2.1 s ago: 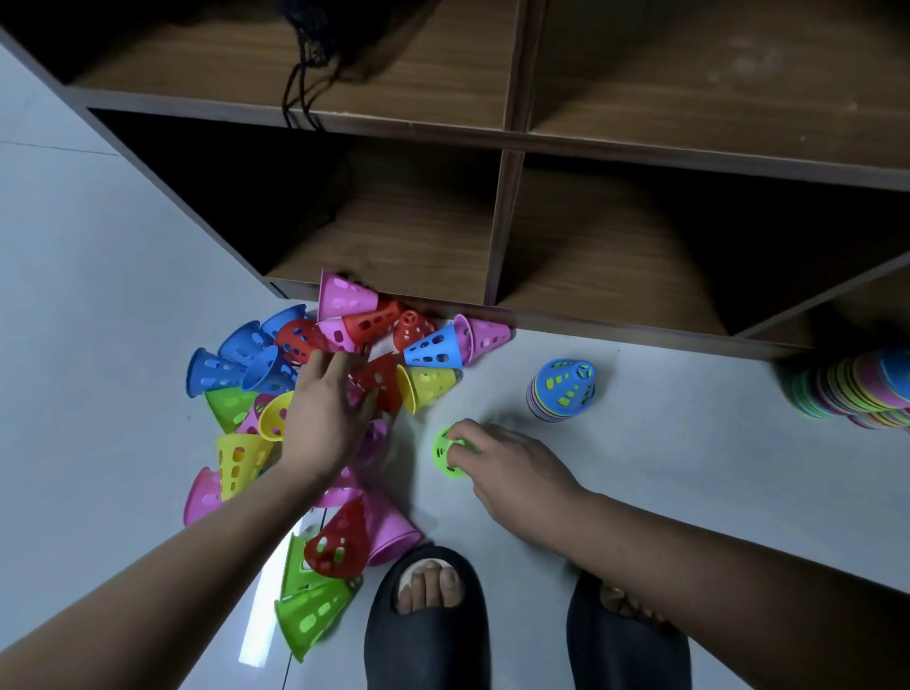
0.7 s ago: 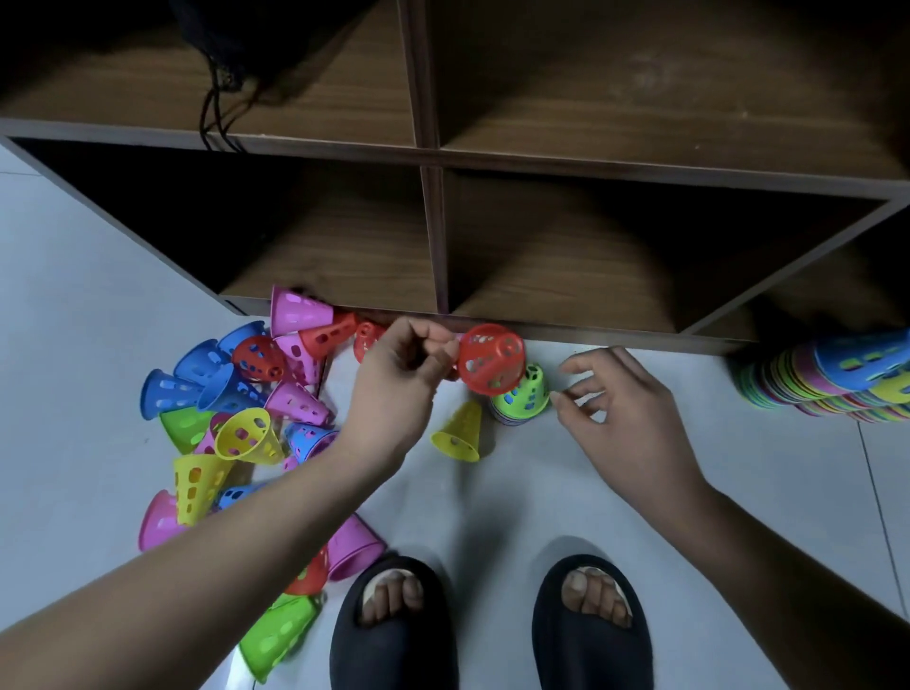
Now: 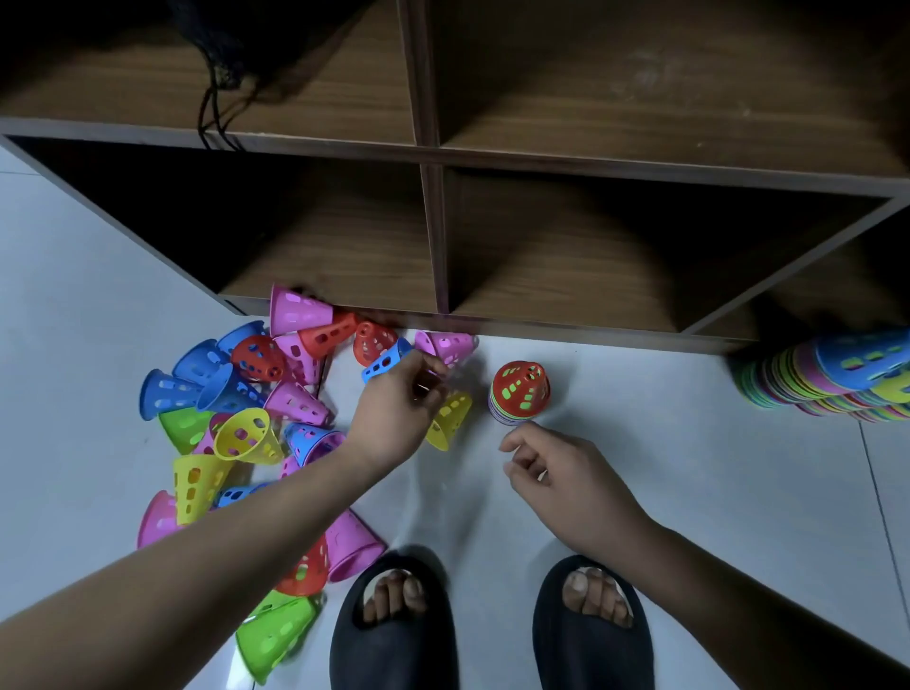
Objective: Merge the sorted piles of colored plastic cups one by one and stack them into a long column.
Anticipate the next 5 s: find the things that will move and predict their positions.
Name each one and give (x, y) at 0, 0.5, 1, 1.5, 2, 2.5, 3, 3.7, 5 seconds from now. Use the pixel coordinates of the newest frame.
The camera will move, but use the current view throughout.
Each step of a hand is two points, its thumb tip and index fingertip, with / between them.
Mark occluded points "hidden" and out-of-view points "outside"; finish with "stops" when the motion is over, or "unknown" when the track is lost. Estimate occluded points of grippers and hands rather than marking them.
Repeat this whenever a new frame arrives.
yellow plastic cup: (448, 420) (448, 420) (431, 408) (450, 410) (525, 384) (523, 408) hidden hidden hidden
blue plastic cup: (385, 360) (404, 362) (390, 359) (389, 354) (462, 345) (523, 375) (480, 401) (424, 431) (424, 431)
red plastic cup: (374, 343) (374, 343) (374, 343) (374, 343) (374, 343) (374, 343) (374, 343) (372, 342) (442, 405)
pink plastic cup: (446, 347) (446, 347) (446, 347) (446, 347) (446, 347) (446, 347) (446, 347) (446, 347) (508, 385)
left hand: (439, 389)/(443, 378) (393, 377)/(405, 359) (386, 380)/(378, 372) (380, 360)/(372, 370) (423, 339)/(426, 360) (486, 359)/(483, 387) (451, 382)/(443, 394) (375, 354)/(372, 321) (447, 407)/(425, 381)
right hand: (512, 464)/(508, 456) (458, 458)/(421, 415) (488, 440)/(451, 421) (487, 403)/(492, 407) (561, 390)/(554, 402) (555, 389)/(551, 384) (510, 403)/(492, 395) (492, 390)/(445, 368) (542, 370)/(536, 383)

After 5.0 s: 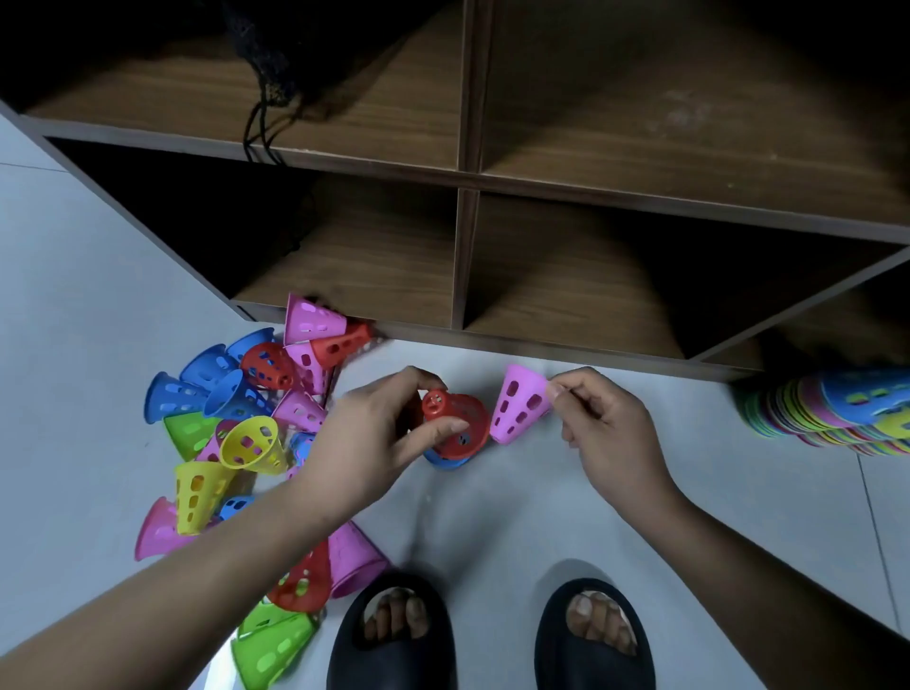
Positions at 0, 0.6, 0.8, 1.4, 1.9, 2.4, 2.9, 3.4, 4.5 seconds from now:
red plastic cup: (455, 421) (447, 459) hidden hidden hidden hidden hidden hidden hidden
pink plastic cup: (519, 403) (448, 421) (445, 433) (441, 432) (441, 432) (441, 432) (441, 432) hidden hidden
pink plastic cup: (355, 559) (355, 559) (355, 559) (355, 559) (353, 542) (383, 500) (416, 443) (441, 424) hidden
red plastic cup: (304, 580) (304, 580) (304, 580) (304, 580) (312, 588) (325, 544) (353, 492) (344, 405) (347, 482)
left hand: (460, 423)/(438, 395) (441, 465)/(418, 435) (367, 486)/(351, 461) (316, 541)/(277, 523) (352, 576)/(296, 518) (332, 520)/(293, 483) (363, 489)/(351, 428) (349, 399)/(335, 358) (297, 583)/(290, 554)
right hand: (555, 390)/(548, 402) (485, 414)/(481, 435) (475, 439)/(471, 450) (367, 595)/(362, 567) (367, 581)/(354, 558) (413, 514)/(413, 508) (455, 466)/(459, 453) (471, 443)/(477, 435) (387, 561)/(371, 545)

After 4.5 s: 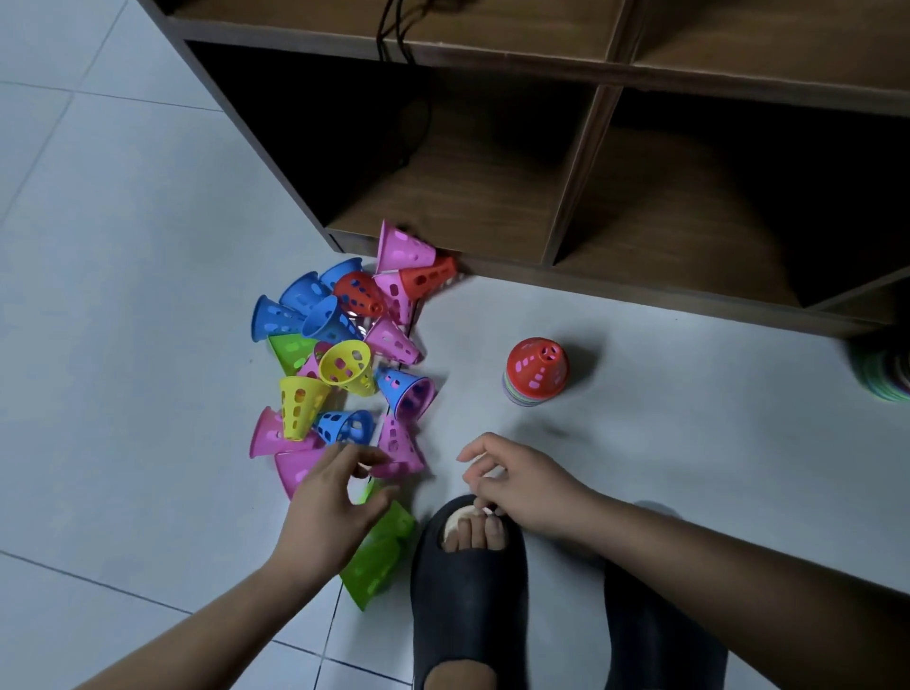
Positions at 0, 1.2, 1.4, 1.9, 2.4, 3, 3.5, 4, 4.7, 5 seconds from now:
pink plastic cup: (397, 447) (460, 380) (501, 348) (544, 366) (527, 391) hidden hidden hidden hidden hidden
green plastic cup: (390, 515) (413, 467) (432, 410) (527, 304) (550, 358) (527, 369) (527, 369) (527, 369) (527, 369) hidden
green plastic cup: (370, 568) (370, 568) (370, 568) (370, 568) (370, 568) (370, 568) (334, 513) (346, 418) (530, 302) (556, 325)
blue cup with a pink cup nested inside: (407, 393) (407, 393) (407, 393) (407, 393) (407, 393) (407, 393) (386, 398) (412, 361) (547, 357) (536, 371)
left hand: (393, 492)/(388, 466) (404, 444)/(392, 444) (400, 393)/(399, 396) (472, 301)/(474, 297) (504, 350)/(503, 344) (350, 483)/(346, 473) (347, 507)/(334, 495) (340, 421)/(342, 419) (482, 302)/(483, 300) (501, 313)/(506, 303)
right hand: (477, 481)/(462, 466) (502, 395)/(504, 387) (542, 366)/(548, 359) (583, 372)/(586, 369) (544, 439)/(543, 438) (453, 446)/(440, 428) (409, 426)/(394, 384) (452, 363)/(453, 354) (586, 338)/(575, 323) (574, 374)/(574, 360)

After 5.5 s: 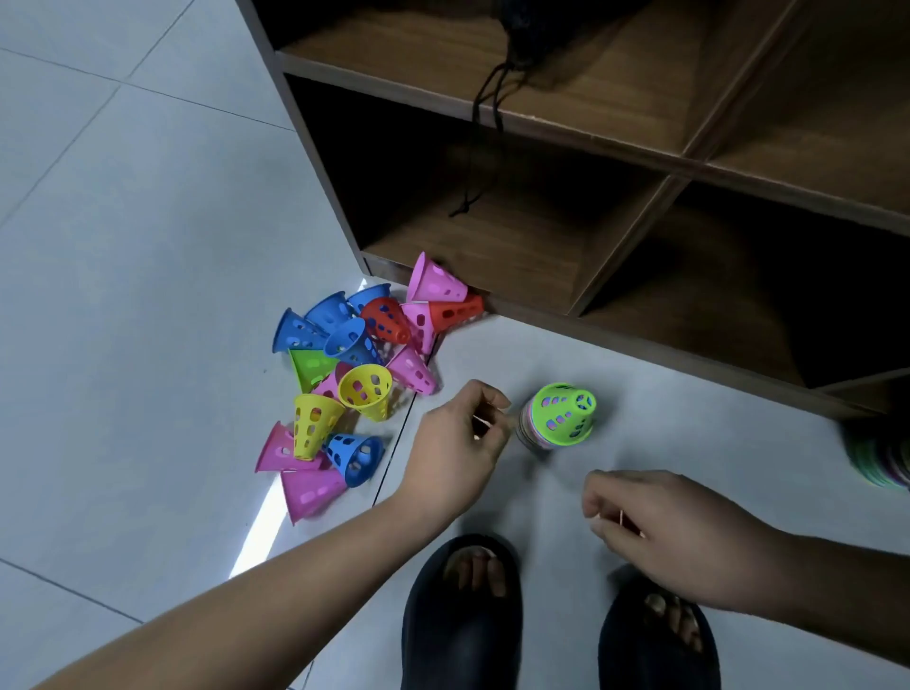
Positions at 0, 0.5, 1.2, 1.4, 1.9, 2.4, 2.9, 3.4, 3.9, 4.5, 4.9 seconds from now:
yellow plastic cup: (367, 390) (367, 390) (389, 416) (407, 398) (587, 404) (565, 425) (537, 400) hidden hidden hidden hidden
pink plastic cup: (277, 450) (282, 462) (284, 442) (314, 395) (488, 384) (594, 366) (567, 407) (550, 349) stops
yellow plastic cup: (316, 424) (316, 424) (316, 424) (316, 424) (316, 424) (316, 424) (316, 424) (316, 424) (333, 553) (357, 531) (414, 427)
pink plastic cup: (310, 492) (310, 492) (310, 492) (310, 492) (310, 492) (310, 492) (310, 492) (310, 492) (310, 492) (397, 510) (465, 410)
left hand: (503, 422)/(503, 411) (302, 453)/(297, 444) (262, 446)/(242, 436) (284, 412)/(264, 403) (443, 399)/(436, 390) (539, 378)/(534, 367) (538, 410)/(524, 406) (384, 481)/(376, 472) (363, 574)/(327, 525) (375, 521)/(340, 497) (427, 453)/(405, 414)
right hand: (596, 520)/(606, 518) (423, 448)/(411, 434) (410, 427)/(410, 427) (447, 419)/(443, 421) (631, 424)/(616, 424) (598, 436)/(585, 444) (578, 439)/(567, 424) (563, 388)/(553, 370) (426, 511)/(451, 496) (388, 530)/(408, 492) (450, 437)/(465, 410)

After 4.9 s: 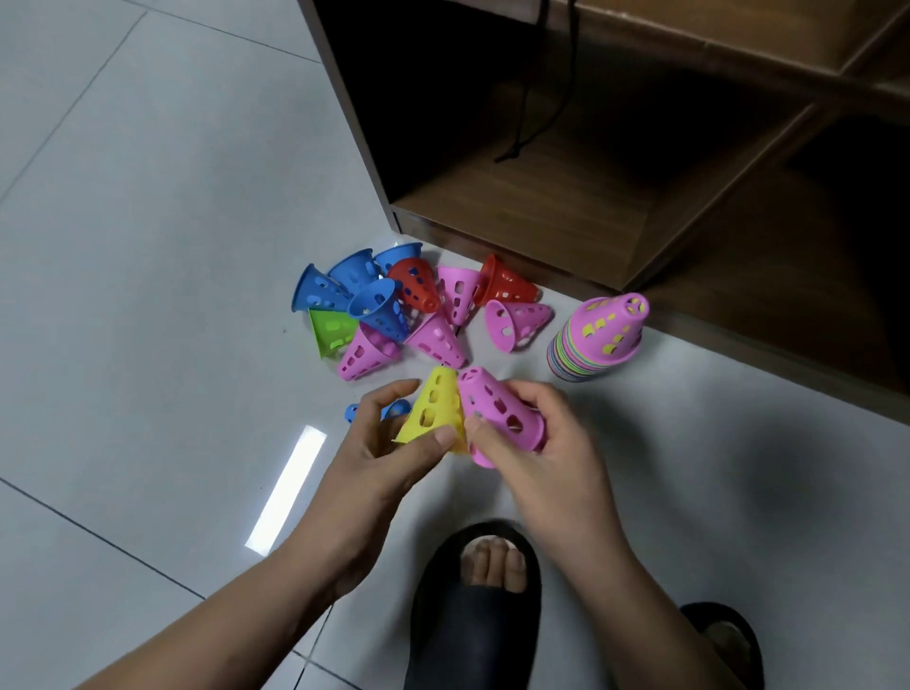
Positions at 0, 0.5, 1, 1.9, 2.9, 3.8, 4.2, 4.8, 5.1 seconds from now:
yellow plastic cup: (435, 410) (553, 326) (648, 306) (610, 323) (610, 323) hidden hidden hidden hidden
pink plastic cup: (500, 415) (671, 292) hidden hidden hidden hidden hidden hidden hidden
blue plastic cup: (378, 411) (378, 411) (378, 411) (384, 415) (427, 351) (658, 320) (617, 327) stops
pink plastic cup: (437, 340) (437, 340) (437, 340) (437, 340) (517, 332) hidden hidden hidden hidden
pink plastic cup: (515, 323) (515, 323) (515, 323) (515, 323) (515, 323) (515, 323) (515, 323) (515, 323) (498, 306)
left hand: (448, 440)/(426, 391) (580, 363)/(559, 311) (659, 341)/(640, 281) (398, 449)/(389, 393) (468, 399)/(430, 329) (607, 350)/(647, 277) (564, 359)/(577, 288) (370, 371)/(377, 342) (372, 356)/(369, 347)
right hand: (475, 425)/(495, 394) (628, 306)/(671, 263) (599, 381)/(637, 348) (452, 385)/(447, 356) (566, 345)/(561, 349) (615, 383)/(607, 387) (558, 408)/(552, 413) (501, 355)/(506, 318) (505, 350)/(505, 332)

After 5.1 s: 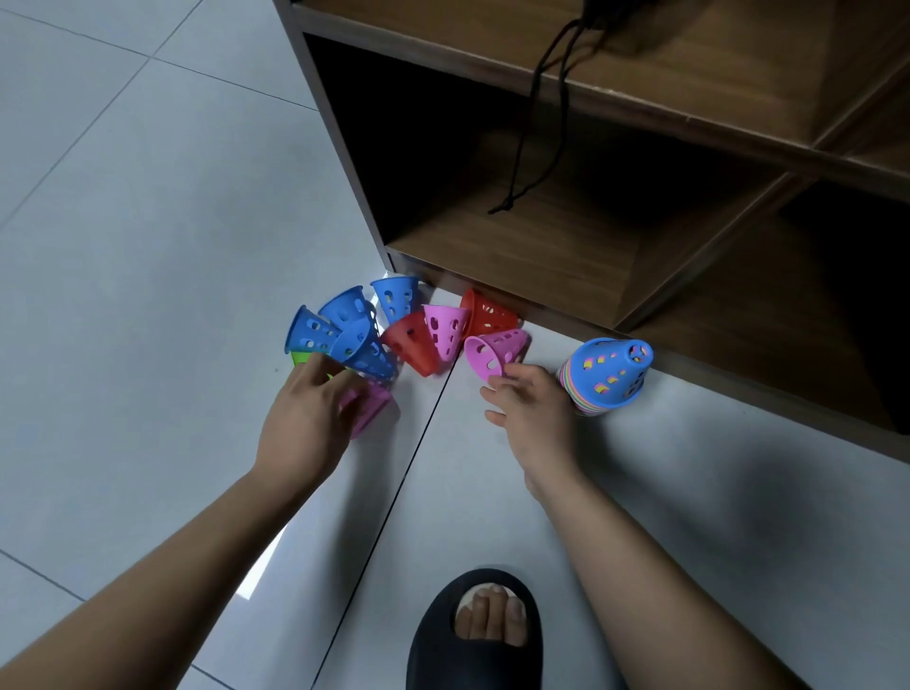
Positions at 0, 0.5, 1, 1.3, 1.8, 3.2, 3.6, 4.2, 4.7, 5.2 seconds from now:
pink plastic cup: (495, 351) (508, 348) (503, 363) (617, 324) (686, 349) hidden hidden hidden hidden hidden
pink plastic cup: (365, 405) (406, 427) (438, 387) (485, 353) (604, 277) (615, 372) (615, 372) (615, 372) (615, 372) hidden
red plastic cup: (412, 343) (412, 343) (412, 343) (412, 343) (412, 343) (412, 343) (383, 345) (517, 363) (682, 337) (661, 389)
blue plastic cup: (363, 351) (363, 351) (363, 351) (363, 351) (363, 351) (363, 351) (374, 374) (455, 326) (632, 271) (716, 340)
left hand: (367, 397)/(364, 388) (388, 421)/(389, 417) (395, 380)/(401, 391) (435, 350)/(445, 369) (537, 296)/(558, 305) (357, 369)/(350, 350) (360, 374)/(362, 369) (393, 333)/(407, 333) (491, 299)/(511, 294) (592, 328)/(601, 324)
right hand: (500, 390)/(499, 372) (497, 379)/(515, 351) (517, 390)/(510, 379) (627, 354)/(641, 339) (697, 370)/(701, 360) (415, 379)/(389, 332) (415, 366)/(397, 324) (542, 387)/(544, 399) (685, 363)/(670, 383) (661, 392)/(650, 398)

